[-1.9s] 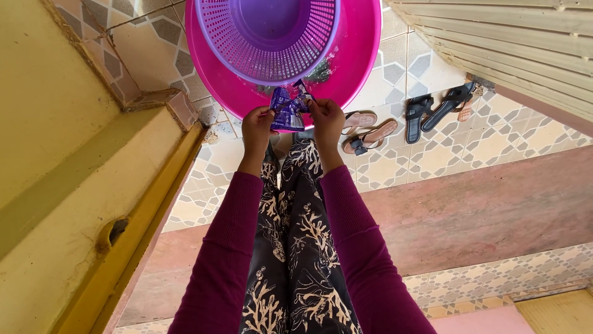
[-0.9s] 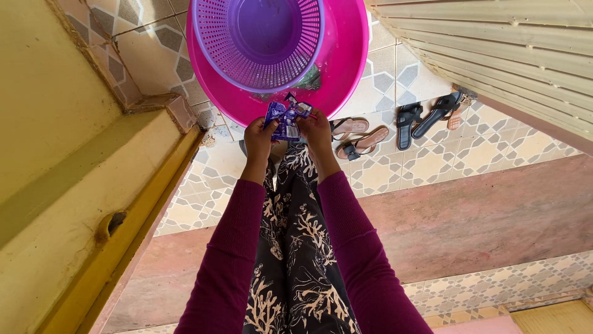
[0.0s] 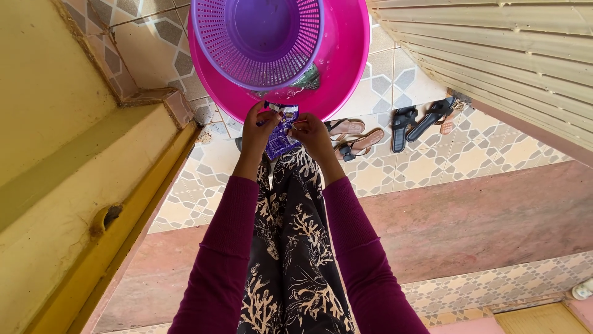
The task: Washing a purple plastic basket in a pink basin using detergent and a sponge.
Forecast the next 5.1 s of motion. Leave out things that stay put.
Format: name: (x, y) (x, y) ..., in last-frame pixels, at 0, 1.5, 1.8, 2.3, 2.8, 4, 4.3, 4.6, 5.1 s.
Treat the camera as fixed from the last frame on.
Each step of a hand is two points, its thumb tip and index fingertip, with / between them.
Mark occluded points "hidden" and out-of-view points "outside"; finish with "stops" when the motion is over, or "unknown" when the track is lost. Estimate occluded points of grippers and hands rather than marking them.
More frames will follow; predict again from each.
purple plastic basket: (258, 30) (258, 30) (258, 30) (258, 30) (258, 30) (258, 30) (258, 39) (250, 52) (251, 69)
purple detergent sachet: (282, 130) (277, 120) (284, 120) (297, 116) (301, 115) hidden hidden (315, 12) (315, 12)
left hand: (279, 114)/(265, 103) (263, 119)/(260, 113) (262, 116)/(258, 104) (269, 120)/(264, 113) (267, 118)/(269, 112) (237, 95)/(232, 93) (228, 71)/(218, 57) (224, 80)/(220, 73) (232, 91)/(234, 88)
right hand: (289, 132)/(293, 121) (292, 122)/(294, 122) (297, 123)/(299, 121) (316, 115)/(314, 115) (309, 130)/(302, 121) (318, 86)/(334, 68) (281, 94)/(278, 67) (311, 93)/(325, 69) (280, 86)/(288, 75)

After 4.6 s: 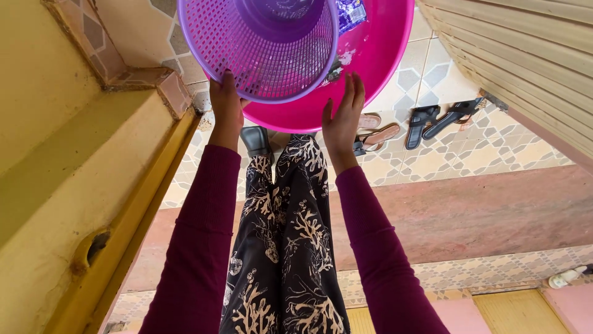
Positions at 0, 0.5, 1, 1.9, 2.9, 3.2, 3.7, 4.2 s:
purple plastic basket: (261, 37) (260, 56) (285, 43) (294, 48) (301, 51) stops
green scrubbing sponge: (334, 71) (334, 71) (298, 82) (300, 119) (314, 130) (316, 126) (313, 122) (308, 109)
left hand: (229, 72)/(223, 61) (237, 82)/(239, 77) (243, 64)/(225, 54) (275, 125)/(256, 101) (247, 143)/(247, 131) (246, 147)/(247, 136) (246, 143)/(249, 132) (255, 137)/(258, 125)
right hand: (332, 96)/(353, 72) (292, 76)/(302, 63) (301, 81)/(302, 72) (313, 116)/(318, 89) (324, 120)/(326, 102) (325, 115)/(327, 99) (327, 113)/(329, 97) (328, 105)/(332, 90)

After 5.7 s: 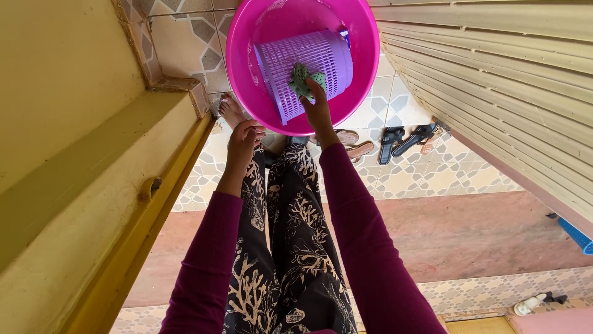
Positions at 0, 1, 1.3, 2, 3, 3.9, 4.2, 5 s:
purple plastic basket: (304, 71) (304, 71) (304, 71) (304, 71) (304, 71) (304, 71) (304, 71) (312, 81)
left hand: (252, 129)/(256, 122) (253, 197)/(259, 178) (235, 221)/(237, 197) (208, 242)/(208, 217) (226, 224)/(227, 199) (257, 165)/(260, 154) (278, 115)/(271, 102) (300, 127)/(300, 123)
right hand: (302, 96)/(308, 78) (353, 166)/(349, 150) (369, 184)/(366, 168) (360, 175)/(357, 161) (380, 180)/(378, 166) (335, 162)/(331, 152) (296, 131)/(299, 122) (297, 35)/(295, 17)

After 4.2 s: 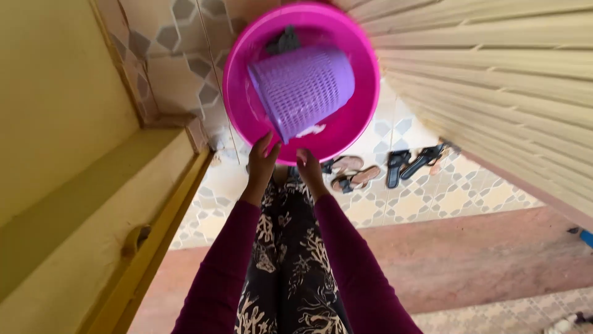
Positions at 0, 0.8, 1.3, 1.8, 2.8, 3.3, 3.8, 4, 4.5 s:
purple plastic basket: (302, 91) (312, 105) (313, 107) (308, 100) (319, 111) (318, 112) (315, 111) (316, 111) (302, 104)
green scrubbing sponge: (284, 41) (284, 41) (290, 62) (301, 102) (306, 118) (306, 129) (375, 105) (336, 125) (298, 118)
left hand: (279, 143)/(271, 130) (302, 153)/(302, 149) (301, 154)/(299, 145) (282, 121)/(288, 118) (300, 156)/(300, 156) (290, 117)/(291, 115) (293, 120)/(294, 120) (295, 120)/(297, 119) (278, 121)/(278, 118)
right hand: (298, 157)/(301, 147) (295, 62)/(291, 45) (298, 77)/(297, 62) (290, 109)/(302, 95) (299, 120)/(300, 107) (300, 127)/(307, 110) (373, 96)/(370, 97) (328, 120)/(330, 113) (290, 123)/(299, 111)

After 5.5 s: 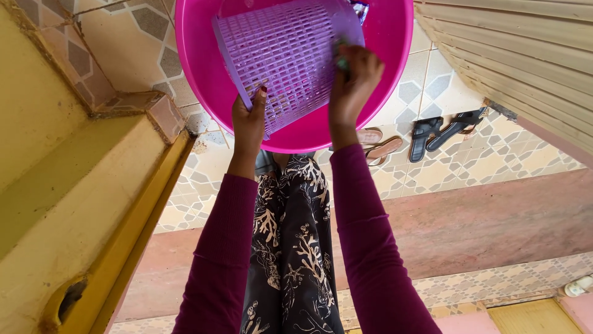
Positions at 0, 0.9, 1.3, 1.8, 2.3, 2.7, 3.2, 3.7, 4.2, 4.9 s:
purple plastic basket: (285, 63) (286, 62) (285, 62) (286, 61) (286, 61) (289, 62) (286, 63) (277, 59) (302, 68) (302, 68)
green scrubbing sponge: (344, 58) (347, 62) (338, 61) (331, 68) (329, 70) (323, 75) (347, 65) (338, 64) (324, 114) (325, 149)
left hand: (264, 91)/(265, 84) (264, 90)/(266, 85) (265, 90)/(266, 84) (265, 91)/(266, 83) (265, 90)/(267, 84) (266, 91)/(269, 86) (266, 92)/(271, 88) (264, 91)/(267, 88) (255, 124)/(245, 110) (243, 171)/(239, 154)
right hand: (343, 71)/(331, 52) (342, 65)/(341, 54) (337, 69)/(336, 57) (338, 75)/(332, 64) (336, 77)/(331, 66) (326, 78)/(322, 70) (343, 68)/(340, 60) (338, 61)/(340, 56) (323, 103)/(326, 97) (319, 131)/(322, 122)

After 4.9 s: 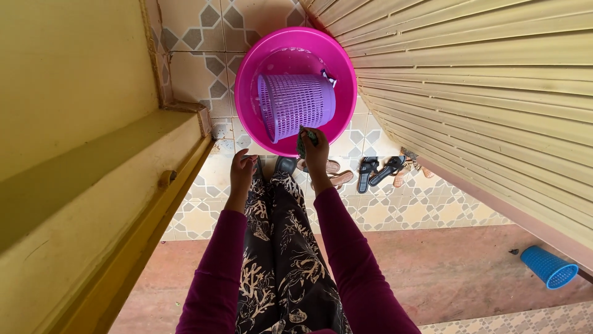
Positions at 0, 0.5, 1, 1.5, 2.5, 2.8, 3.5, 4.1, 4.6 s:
green scrubbing sponge: (306, 141) (306, 157) (301, 137) (298, 118) hidden hidden hidden hidden hidden
left hand: (250, 159)/(247, 150) (249, 166)/(250, 154) (244, 170)/(246, 158) (243, 165)/(246, 151) (260, 195)/(259, 175) (303, 204)/(298, 183) (327, 225)/(322, 206) (328, 238)/(322, 218) (312, 242)/(304, 225)
right hand: (303, 133)/(305, 130) (311, 146)/(309, 142) (304, 134)/(307, 129) (305, 164)/(304, 155) (388, 193)/(377, 182) (423, 196)/(408, 187) (503, 163)/(483, 160) (500, 160)/(485, 157) (476, 173)/(462, 168)

